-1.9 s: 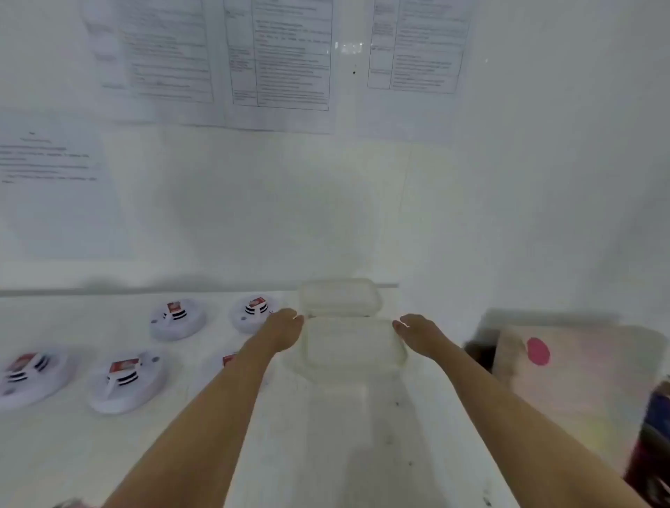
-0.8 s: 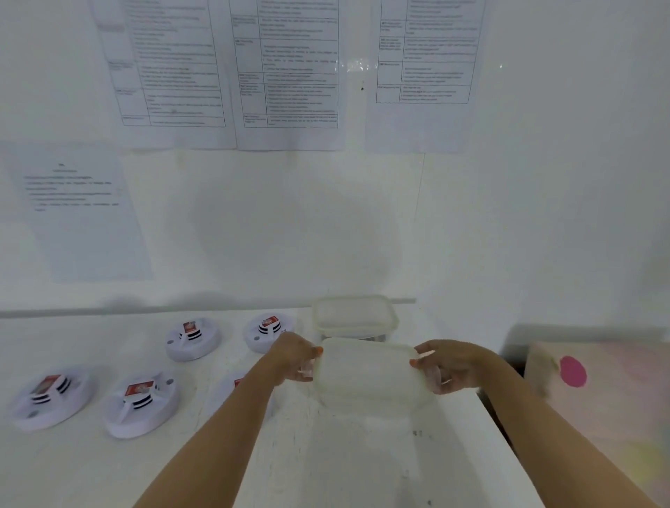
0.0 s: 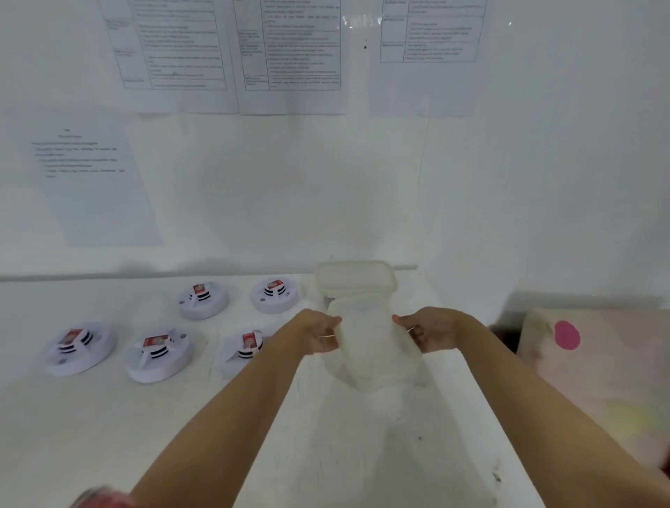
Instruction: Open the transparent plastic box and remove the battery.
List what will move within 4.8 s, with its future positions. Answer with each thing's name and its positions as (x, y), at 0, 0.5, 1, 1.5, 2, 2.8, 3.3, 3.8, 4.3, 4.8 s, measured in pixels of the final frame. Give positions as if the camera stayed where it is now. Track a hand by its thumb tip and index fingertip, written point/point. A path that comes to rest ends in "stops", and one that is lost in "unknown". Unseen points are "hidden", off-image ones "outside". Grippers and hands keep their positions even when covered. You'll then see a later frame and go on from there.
clear plastic lid with green rim: (373, 337) (371, 337) (371, 338) (373, 337) (372, 333) (367, 319) (375, 342) (376, 398) stops
clear plastic box: (374, 353) (372, 354) (372, 354) (372, 353) (371, 349) (362, 330) stops
left hand: (343, 325)/(343, 326) (340, 327)/(343, 335) (337, 324)/(338, 332) (339, 325)/(331, 332) (327, 313)/(331, 316) (320, 322)/(321, 319) (306, 352)/(305, 340) (288, 393)/(315, 398) (312, 393)/(309, 395) (300, 342)/(292, 358)
right hand: (391, 323)/(391, 337) (389, 327)/(390, 339) (389, 331)/(390, 337) (393, 306)/(404, 305) (417, 351)/(422, 355) (411, 317)/(416, 314) (441, 359)/(444, 345) (456, 390)/(432, 402) (433, 387)/(431, 376) (432, 350)/(430, 349)

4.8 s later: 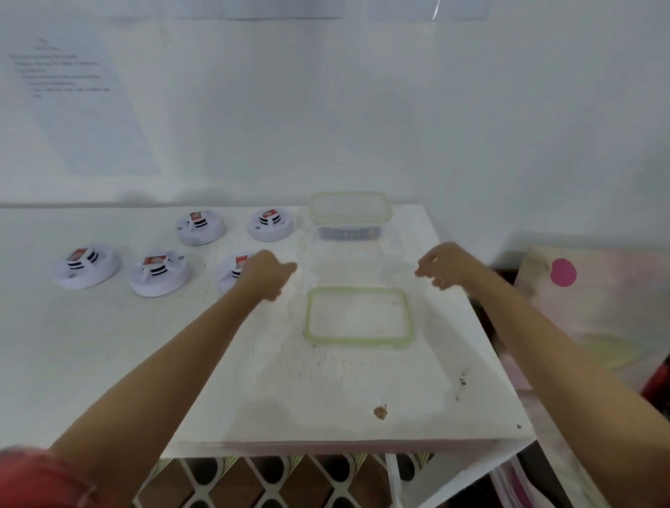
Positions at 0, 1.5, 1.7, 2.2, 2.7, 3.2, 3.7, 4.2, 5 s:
clear plastic lid with green rim: (350, 207) (352, 206) (352, 202) (350, 201) (352, 201) (350, 201) (353, 201) (356, 202) (350, 191)
left hand: (290, 265)/(281, 278) (317, 195)/(311, 203) (314, 194)/(307, 207) (334, 204)/(339, 207) (333, 200)/(331, 205) (329, 201)/(330, 204) (337, 203)/(335, 205) (315, 203)/(316, 203) (306, 194)/(305, 193)
right hand: (418, 275)/(416, 274) (381, 204)/(384, 204) (385, 205)/(385, 204) (370, 188)/(372, 199) (369, 200)/(367, 203) (366, 196)/(364, 200) (374, 203)/(382, 207) (376, 182)/(381, 185) (394, 176)/(391, 188)

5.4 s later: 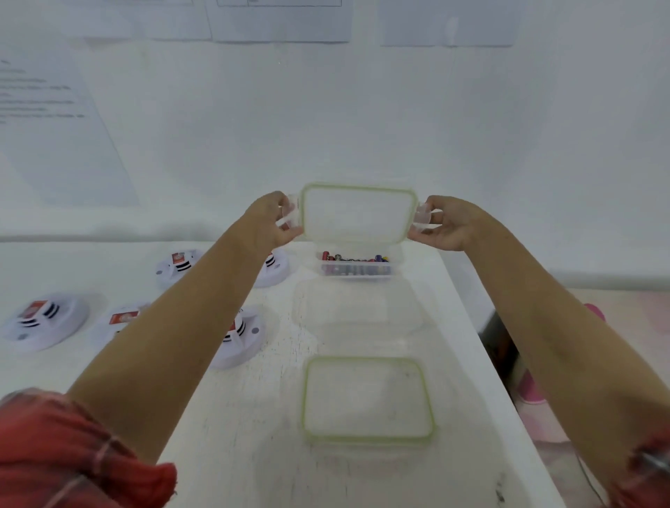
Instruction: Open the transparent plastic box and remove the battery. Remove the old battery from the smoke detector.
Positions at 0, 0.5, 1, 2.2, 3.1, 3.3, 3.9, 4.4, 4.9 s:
clear plastic lid with green rim: (357, 215) (354, 338) (356, 417) (365, 387) (344, 376) stops
white round smoke detector: (239, 336) (239, 336) (239, 336) (239, 336) (239, 336) (232, 337) (242, 330) (235, 308) (246, 268)
left hand: (294, 208)/(292, 208) (287, 308)/(290, 295) (296, 381)/(303, 359) (298, 355)/(306, 348) (200, 319)/(198, 320) (216, 333)/(215, 330) (229, 320)/(224, 319) (221, 292)/(229, 273) (239, 231)/(254, 236)
right hand: (419, 215)/(419, 211) (425, 313)/(417, 297) (424, 389)/(427, 381) (422, 360)/(423, 350) (250, 302)/(248, 308) (243, 302)/(236, 307) (253, 314)/(245, 311) (257, 301)/(250, 285) (262, 246)/(270, 235)

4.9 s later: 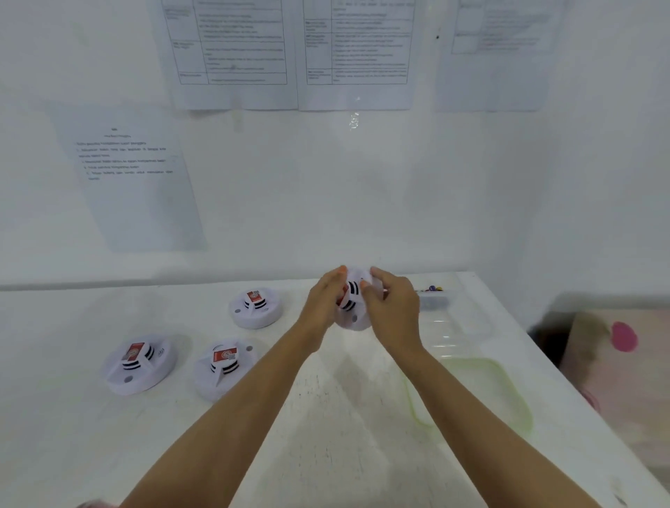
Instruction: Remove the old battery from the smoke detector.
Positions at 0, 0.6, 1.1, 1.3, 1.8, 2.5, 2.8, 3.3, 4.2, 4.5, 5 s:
white round smoke detector: (354, 300) (367, 298) (381, 287) (378, 293) (371, 287) (316, 285) (324, 287) (354, 275) (386, 276) stops
white detector mounting plate: hidden (366, 298) (371, 288) (368, 294) (365, 283) (334, 386) (322, 388) (340, 391) stops
black AA battery: hidden hidden hidden hidden hidden (323, 288) (332, 290) (364, 278) (394, 279) stops
black AA battery: hidden hidden hidden hidden hidden (326, 295) (335, 298) (365, 289) (393, 292) (390, 293) hidden
left hand: (346, 267)/(355, 271) (344, 264)/(377, 273) (356, 261)/(385, 267) (353, 267)/(383, 273) (349, 259)/(379, 268) (292, 258)/(327, 268) (300, 260)/(334, 269) (328, 248)/(369, 255) (365, 252)/(393, 263) (363, 254)/(389, 265) (363, 258)/(389, 266)
right hand: (368, 279)/(369, 269) (363, 291)/(364, 264) (373, 296)/(385, 278) (370, 303)/(383, 286) (366, 299)/(390, 278) (345, 403)/(354, 378) (331, 402)/(332, 373) (366, 267)/(372, 254) (379, 287)/(391, 277) (380, 289)/(386, 279) (384, 296)/(388, 288)

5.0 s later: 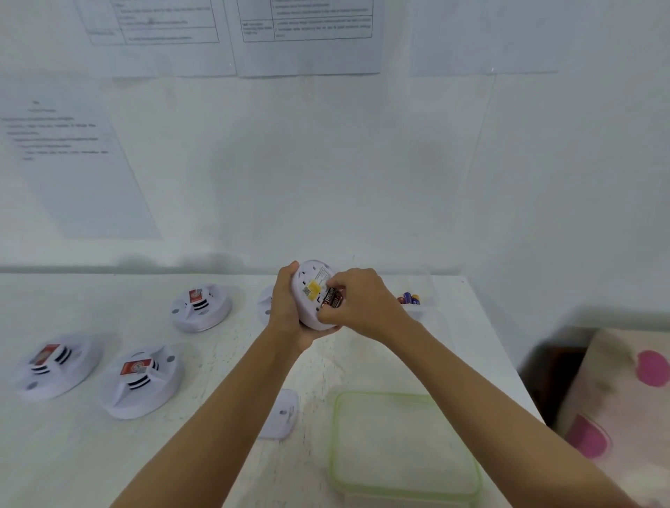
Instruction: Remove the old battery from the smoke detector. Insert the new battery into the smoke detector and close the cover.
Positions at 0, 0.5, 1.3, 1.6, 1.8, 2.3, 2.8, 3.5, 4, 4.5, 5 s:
white round smoke detector: (317, 294) (313, 290) (304, 293) (307, 295) (308, 294) (314, 291) (318, 295) (304, 289) (303, 290) (305, 286) (305, 281)
black AA battery: (332, 296) (324, 301) (361, 350) (351, 351) stops
black AA battery: hidden hidden (319, 301) (321, 303) (322, 302) (331, 300) (333, 310) (364, 336) (360, 349) stops
left hand: (303, 263)/(335, 274) (297, 259)/(328, 272) (286, 263)/(313, 272) (288, 265)/(316, 274) (290, 263)/(317, 273) (297, 259)/(330, 270) (306, 261)/(334, 274) (283, 261)/(315, 265) (282, 262)/(315, 266) (285, 258)/(317, 263) (286, 256)/(316, 259)
right hand: (322, 312)/(333, 301) (331, 297)/(314, 293) (362, 354)/(349, 343) (360, 356)/(344, 345) (356, 311)/(352, 309) (323, 305)/(336, 300) (324, 311)/(339, 303) (365, 337)/(374, 319) (360, 343)/(365, 338) (368, 300)/(365, 298) (344, 300)/(350, 289)

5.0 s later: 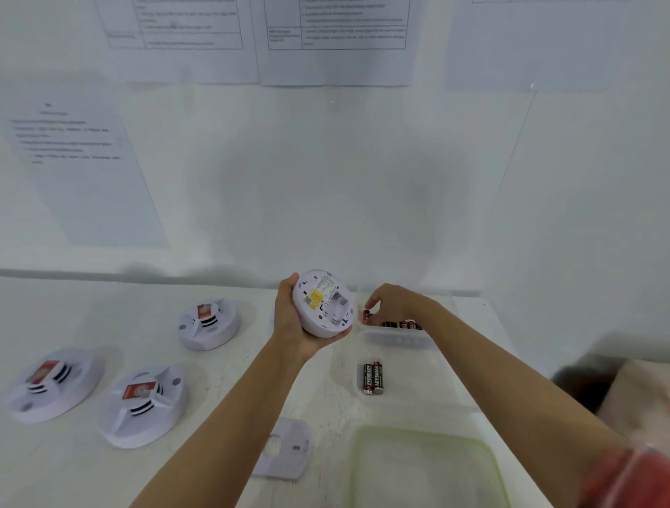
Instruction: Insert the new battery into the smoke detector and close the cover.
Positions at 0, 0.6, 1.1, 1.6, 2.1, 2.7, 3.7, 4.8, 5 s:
white round smoke detector: (322, 303) (326, 303) (324, 292) (327, 296) (330, 305) (339, 314) (327, 321) (326, 330) (327, 330)
red AA battery: (366, 315) (367, 313) (375, 278) (375, 272) (360, 307) (354, 330) (341, 325) (341, 333) (340, 332)
left hand: (303, 274)/(335, 279) (303, 274)/(337, 279) (298, 267)/(338, 267) (299, 267)/(346, 268) (301, 276)/(348, 278) (310, 283)/(332, 268) (304, 287)/(330, 290) (308, 296)/(331, 300) (311, 298)/(335, 305)
right hand: (361, 322)/(366, 309) (370, 325)/(365, 315) (374, 282)/(375, 265) (377, 277)/(374, 255) (358, 308)/(364, 290) (355, 326)/(355, 327) (337, 333)/(339, 318) (337, 347)/(352, 324) (337, 343)/(350, 322)

